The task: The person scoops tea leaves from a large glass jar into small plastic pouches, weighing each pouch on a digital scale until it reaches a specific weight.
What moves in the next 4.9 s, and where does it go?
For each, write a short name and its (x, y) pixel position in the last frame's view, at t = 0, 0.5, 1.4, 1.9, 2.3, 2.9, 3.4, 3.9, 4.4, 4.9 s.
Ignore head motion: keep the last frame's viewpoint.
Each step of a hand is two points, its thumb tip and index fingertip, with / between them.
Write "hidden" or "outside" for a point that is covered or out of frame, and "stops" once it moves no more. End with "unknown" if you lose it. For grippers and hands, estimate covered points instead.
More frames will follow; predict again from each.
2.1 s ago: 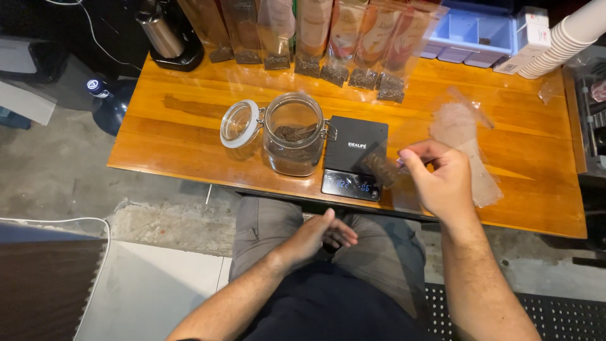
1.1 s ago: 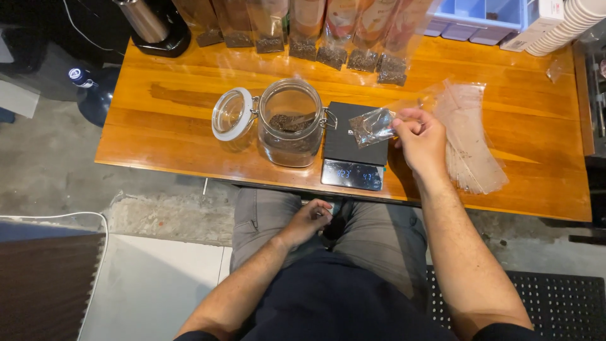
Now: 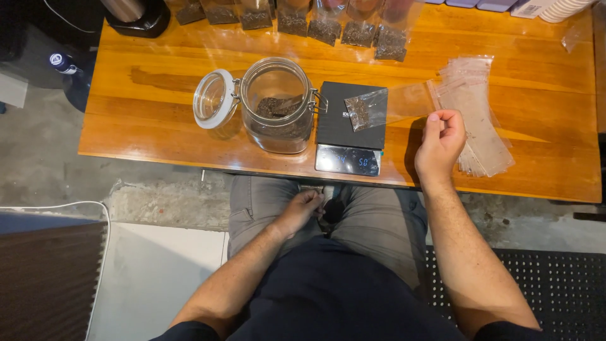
small clear plastic pouch with tea leaves: (390, 104) (387, 98) (282, 159) (258, 159) (253, 170) (261, 177) (270, 162) (273, 159) (278, 159) (278, 161)
long metal spoon: (290, 103) (290, 103) (290, 103) (285, 96) (281, 89) (309, 73) (330, 61) (336, 56) (345, 43) (321, 71)
left hand: (323, 196)/(323, 205) (323, 197)/(322, 207) (287, 188)/(295, 183) (261, 184)/(270, 177) (280, 188)/(279, 184) (274, 191)/(266, 200) (284, 189)/(272, 195) (288, 192)/(286, 182) (293, 192)/(291, 183) (293, 194)/(291, 185)
right hand: (436, 116)/(433, 117) (418, 108)/(417, 90) (308, 154)/(301, 115) (275, 103)/(298, 108) (269, 95)/(259, 84) (311, 39)/(307, 54) (362, 13)/(350, 26) (373, 13)/(358, 24) outside/(375, 5) (351, 14)/(341, 35)

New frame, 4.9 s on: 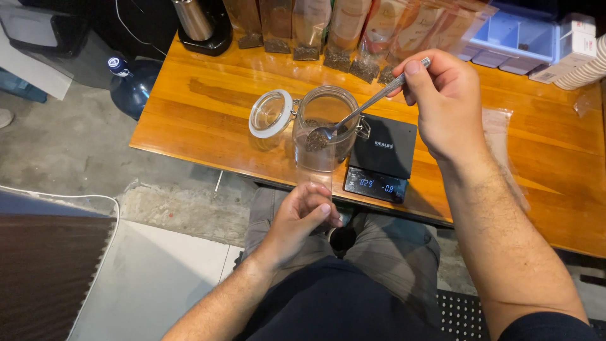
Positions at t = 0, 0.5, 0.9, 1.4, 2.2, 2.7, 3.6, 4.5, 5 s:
small clear plastic pouch with tea leaves: (315, 175) (314, 173) (285, 161) (306, 166) (312, 170) (312, 168) (369, 193) (389, 201) (381, 206)
long metal spoon: (369, 102) (382, 87) (343, 117) (372, 99) (373, 88) (338, 112) stops
left hand: (330, 206)/(329, 197) (329, 204)/(329, 196) (309, 194)/(305, 177) (322, 199)/(321, 192) (326, 201)/(325, 191) (321, 199)/(324, 188) (365, 222)/(366, 203) (378, 223)/(379, 216) (378, 228)/(379, 230)
right hand: (409, 60)/(396, 75) (437, 43)/(422, 57) (347, 102)/(345, 106) (408, 63)/(397, 71) (418, 47)/(403, 59) (379, 91)/(374, 82) (390, 185)/(387, 184) (389, 215)/(384, 219) (377, 213)/(374, 220)

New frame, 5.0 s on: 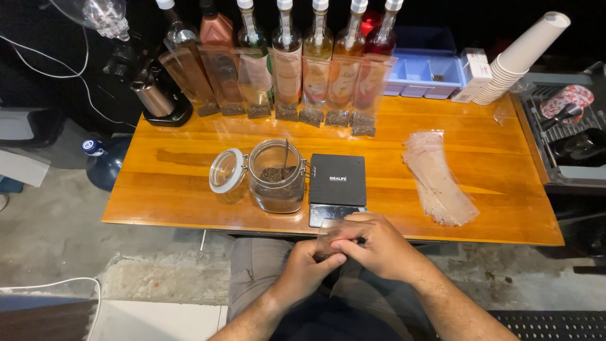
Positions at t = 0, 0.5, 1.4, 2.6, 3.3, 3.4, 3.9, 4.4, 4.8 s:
small clear plastic pouch with tea leaves: (339, 234) (343, 246) (340, 245) (335, 221) (340, 215) (339, 218) (425, 167) (425, 184) (360, 163)
left hand: (344, 256)/(345, 258) (334, 251)/(342, 255) (339, 258)/(340, 257) (335, 257)/(335, 243) (333, 257)/(333, 250) (333, 259)/(333, 250) (315, 268)/(314, 269) (317, 266)/(316, 263) (316, 266)/(316, 263)
right hand: (333, 242)/(332, 249) (334, 239)/(332, 247) (337, 240)/(333, 244) (338, 231)/(332, 235) (332, 238)/(330, 241) (330, 241)/(329, 244) (405, 176)/(409, 182) (405, 178)/(406, 176) (350, 167)/(345, 165)

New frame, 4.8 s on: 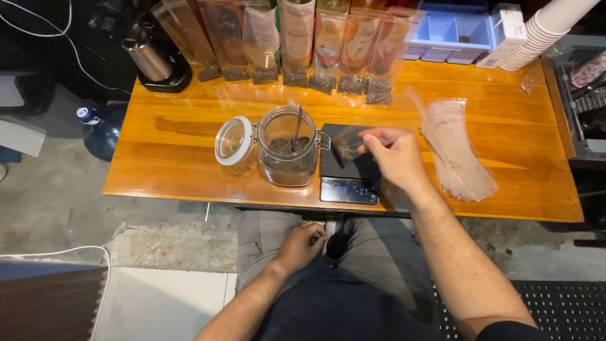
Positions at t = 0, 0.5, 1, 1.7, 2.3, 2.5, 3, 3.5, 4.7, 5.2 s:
small clear plastic pouch with tea leaves: (377, 134) (376, 135) (376, 139) (376, 139) (393, 149) (352, 177) (297, 185) (276, 186) (291, 183) (311, 190)
long metal spoon: (297, 126) (297, 126) (297, 126) (297, 126) (297, 126) (297, 126) (297, 126) (297, 128) (317, 109) (419, 120)
left hand: (325, 239)/(324, 236) (325, 239)/(325, 236) (326, 237)/(326, 236) (326, 238)/(325, 236) (315, 236)/(316, 238) (316, 228)/(297, 201) (314, 226)/(318, 221) (298, 219)/(303, 214) (299, 219)/(300, 222) (319, 222)/(315, 220)
right hand: (366, 138)/(360, 136) (394, 137)/(393, 137) (436, 148)/(428, 157) (417, 152)/(415, 144) (388, 147)/(381, 138) (359, 184)/(349, 181) (317, 199)/(300, 178) (304, 115)/(309, 110) (349, 78)/(338, 84) (495, 92)/(479, 100)

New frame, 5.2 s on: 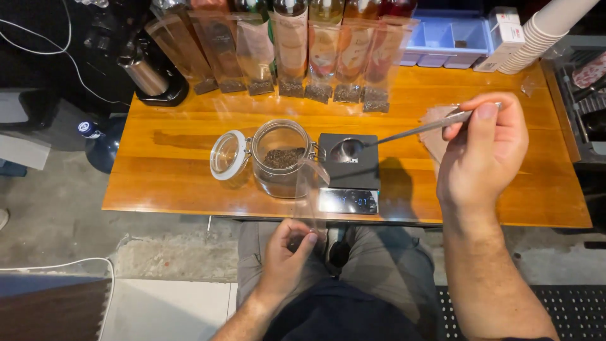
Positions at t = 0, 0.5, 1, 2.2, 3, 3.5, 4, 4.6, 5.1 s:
small clear plastic pouch with tea leaves: (308, 202) (328, 202) (368, 210) (372, 214) (359, 221) (357, 220) (347, 203) (318, 207) (275, 207)
long metal spoon: (412, 132) (415, 175) (380, 197) (381, 212) (364, 220) (362, 219) (380, 186) (395, 144) (307, 133)
left hand: (316, 235)/(311, 234) (323, 236)/(319, 234) (341, 237)/(351, 232) (360, 247)/(362, 234) (344, 253)/(343, 243) (343, 250)/(343, 238) (334, 240)/(336, 225) (319, 237)/(318, 226) (281, 237)/(278, 239)
right hand: (487, 103)/(472, 111) (478, 161)/(459, 164) (420, 162)/(404, 172) (416, 180)/(417, 196) (397, 190)/(391, 194) (389, 193)/(394, 211) (431, 148)/(425, 172) (455, 113)/(449, 140) (341, 100)/(341, 124)

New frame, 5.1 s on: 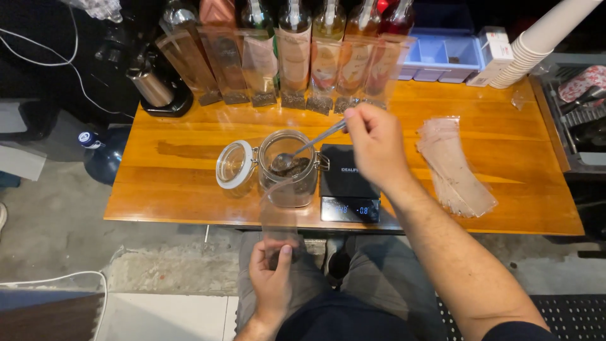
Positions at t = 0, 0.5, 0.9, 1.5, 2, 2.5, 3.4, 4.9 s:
small clear plastic pouch with tea leaves: (279, 216) (305, 208) (343, 215) (390, 177) (373, 154) (366, 163) (366, 163) (284, 186)
long metal spoon: (312, 143) (298, 152) stops
left hand: (286, 246)/(283, 248) (310, 241)/(303, 238) (357, 253)/(349, 237) (346, 258)/(347, 258) (327, 244)/(327, 251) (298, 224)/(303, 227) (294, 222)/(299, 225) (299, 189)/(294, 183)
right hand: (347, 111)/(348, 135) (327, 220)/(318, 204) (353, 220)/(364, 228) (387, 176)/(382, 182) (392, 153)/(392, 151) (413, 165)/(417, 156) (399, 171)/(398, 167) (385, 221)/(364, 193)

